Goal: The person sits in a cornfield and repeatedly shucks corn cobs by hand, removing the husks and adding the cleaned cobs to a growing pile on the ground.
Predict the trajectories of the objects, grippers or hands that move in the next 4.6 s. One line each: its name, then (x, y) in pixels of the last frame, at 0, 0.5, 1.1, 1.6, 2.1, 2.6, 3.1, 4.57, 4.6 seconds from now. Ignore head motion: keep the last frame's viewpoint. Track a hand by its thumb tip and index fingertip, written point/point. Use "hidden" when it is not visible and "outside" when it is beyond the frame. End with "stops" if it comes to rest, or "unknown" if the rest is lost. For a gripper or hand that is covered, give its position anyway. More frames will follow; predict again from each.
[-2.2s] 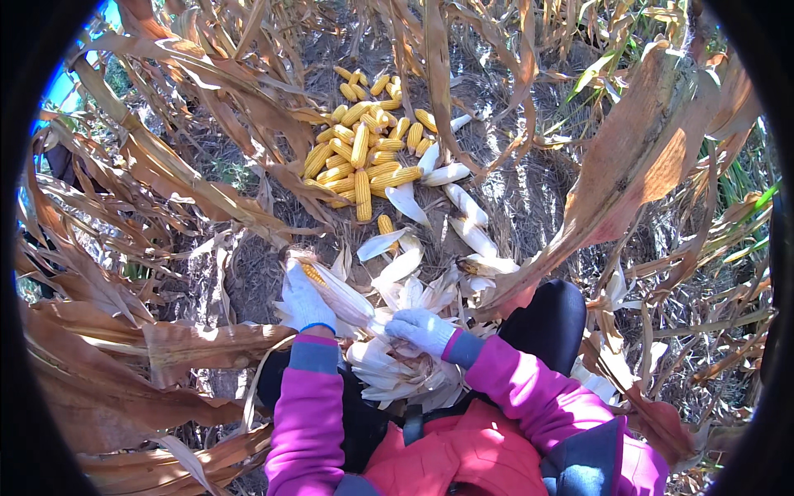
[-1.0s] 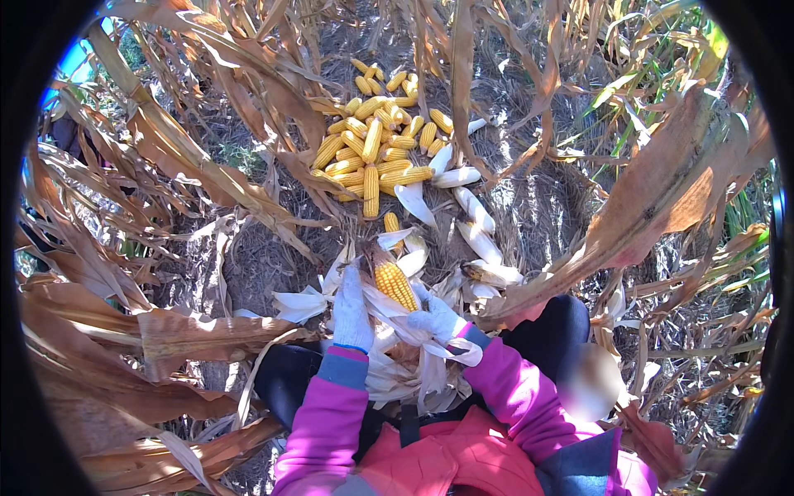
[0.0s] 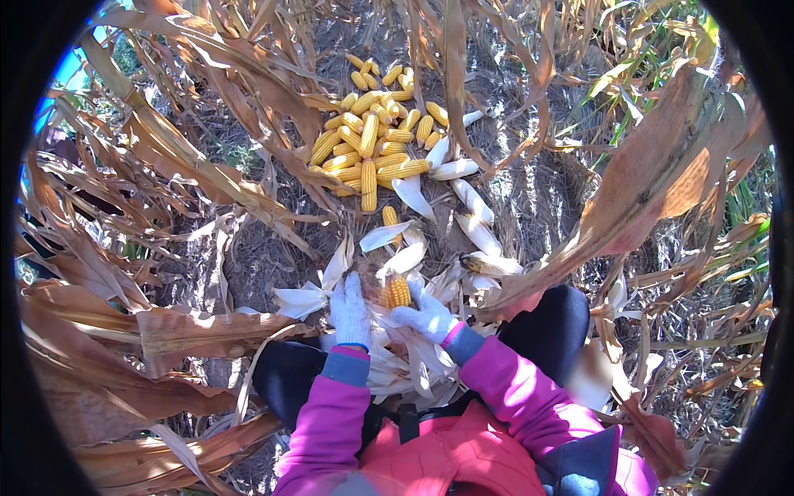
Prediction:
ear of yellow corn: (396, 295) (440, 273) (394, 294) (387, 287) (372, 294) (321, 279) (335, 272) (415, 319) (427, 336)
left hand: (351, 276)/(357, 271) (417, 335)/(407, 338) (415, 311)/(409, 306) (408, 305)/(403, 292) (380, 291)/(382, 284) (320, 269)/(319, 264) (336, 268)/(329, 260) (418, 337)/(412, 305) (423, 349)/(421, 316)
right hand: (391, 316)/(389, 285) (446, 241)/(430, 250) (400, 270)/(393, 268) (420, 255)/(413, 256) (406, 266)/(411, 268) (396, 321)/(400, 293) (386, 312)/(392, 305) (369, 352)/(364, 335) (371, 352)/(364, 337)

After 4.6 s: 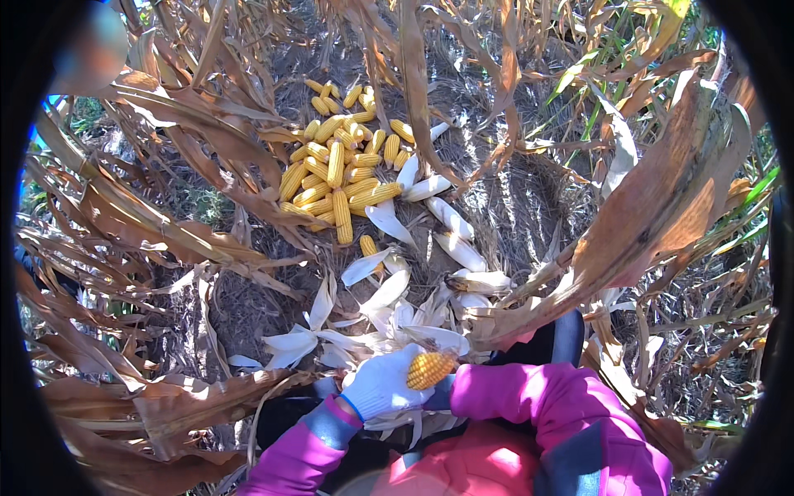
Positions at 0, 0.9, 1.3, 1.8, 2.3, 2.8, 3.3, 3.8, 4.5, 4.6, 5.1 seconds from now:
ear of yellow corn: (426, 371) (398, 339) hidden hidden hidden hidden hidden hidden hidden hidden hidden
dark-tipped ear of corn: (480, 281) (480, 281) (480, 281) (480, 281) (480, 281) (445, 284) (357, 302) (351, 309) (281, 311) (261, 302) (330, 327)
tuft of brown corn silk: hidden (333, 298) (320, 301) (343, 301) (349, 294) (358, 298) hidden hidden hidden hidden hidden
left hand: (424, 387)/(417, 355) (315, 291)/(325, 286) (304, 291)/(312, 285) (328, 300)/(334, 294) (333, 299)/(338, 290) (348, 301)/(353, 293) (375, 312)/(360, 291) (364, 307)/(363, 294) (232, 288)/(242, 281) (215, 285)/(225, 279) (323, 301)/(320, 278)
right hand: (371, 392)/(362, 377) (385, 322)/(385, 328) (333, 186)/(337, 180) (413, 325)/(415, 306) (429, 286)/(434, 262) (447, 276)/(455, 251) (359, 259)/(348, 260) (379, 240)/(365, 246) (398, 381)/(403, 380) (408, 390)/(412, 373) (323, 288)/(329, 265)

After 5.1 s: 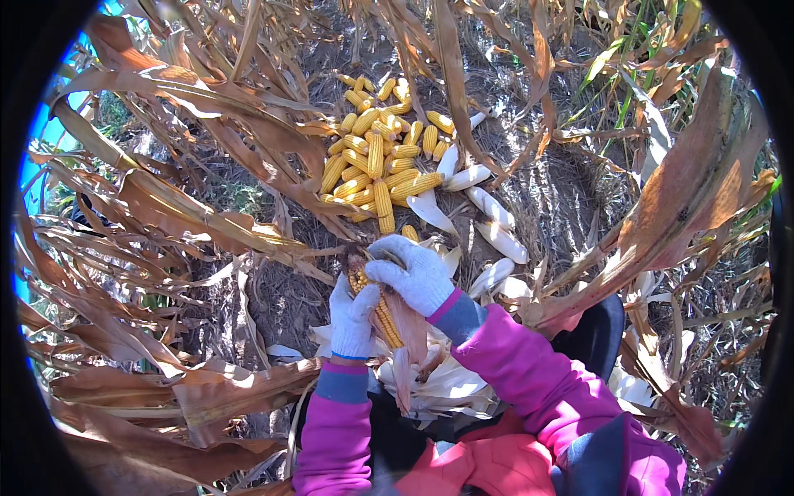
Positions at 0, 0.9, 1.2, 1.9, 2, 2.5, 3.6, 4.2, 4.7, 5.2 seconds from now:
dark-tipped ear of corn: (380, 310) (398, 311) (394, 311) (395, 302) (386, 301) (381, 299) (401, 319) (400, 309) (405, 316) (316, 294)
pale corn husk leaves: hidden hidden hidden hidden hidden hidden hidden hidden (462, 243) (476, 230)
left hand: (371, 286)/(367, 264) (390, 293)/(394, 274) (388, 290)/(391, 273) (384, 279)/(375, 265) (379, 276)/(364, 266) (339, 259)/(349, 255) (412, 296)/(401, 276) (382, 269)/(383, 268) (406, 285)/(401, 275) (336, 269)/(306, 252)
right hand: (372, 272)/(376, 250) (391, 260)/(389, 252) (387, 263)/(386, 254) (414, 250)/(411, 253) (406, 257)/(400, 258) (370, 251)/(364, 254) (403, 373)/(405, 345) (418, 372)/(421, 352) (464, 296)/(471, 276) (478, 294)/(497, 264)

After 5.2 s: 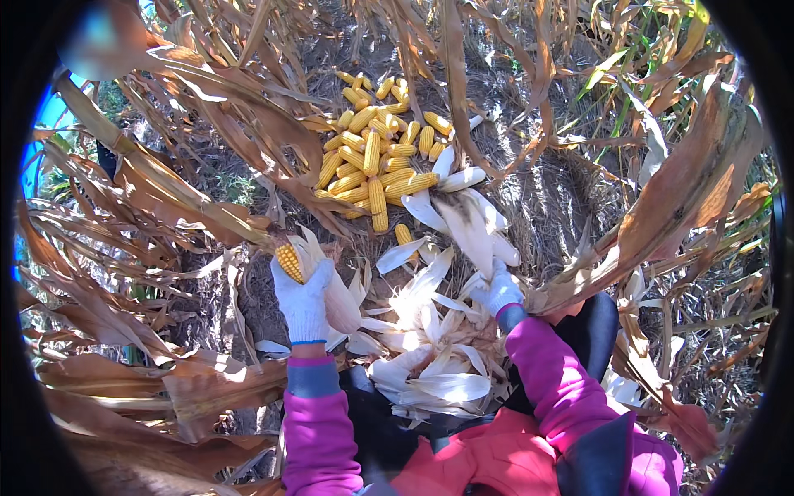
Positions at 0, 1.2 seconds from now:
left hand: (334, 262)/(303, 244) (300, 253)/(301, 253)
right hand: (471, 294)/(491, 264) (434, 305)/(434, 314)

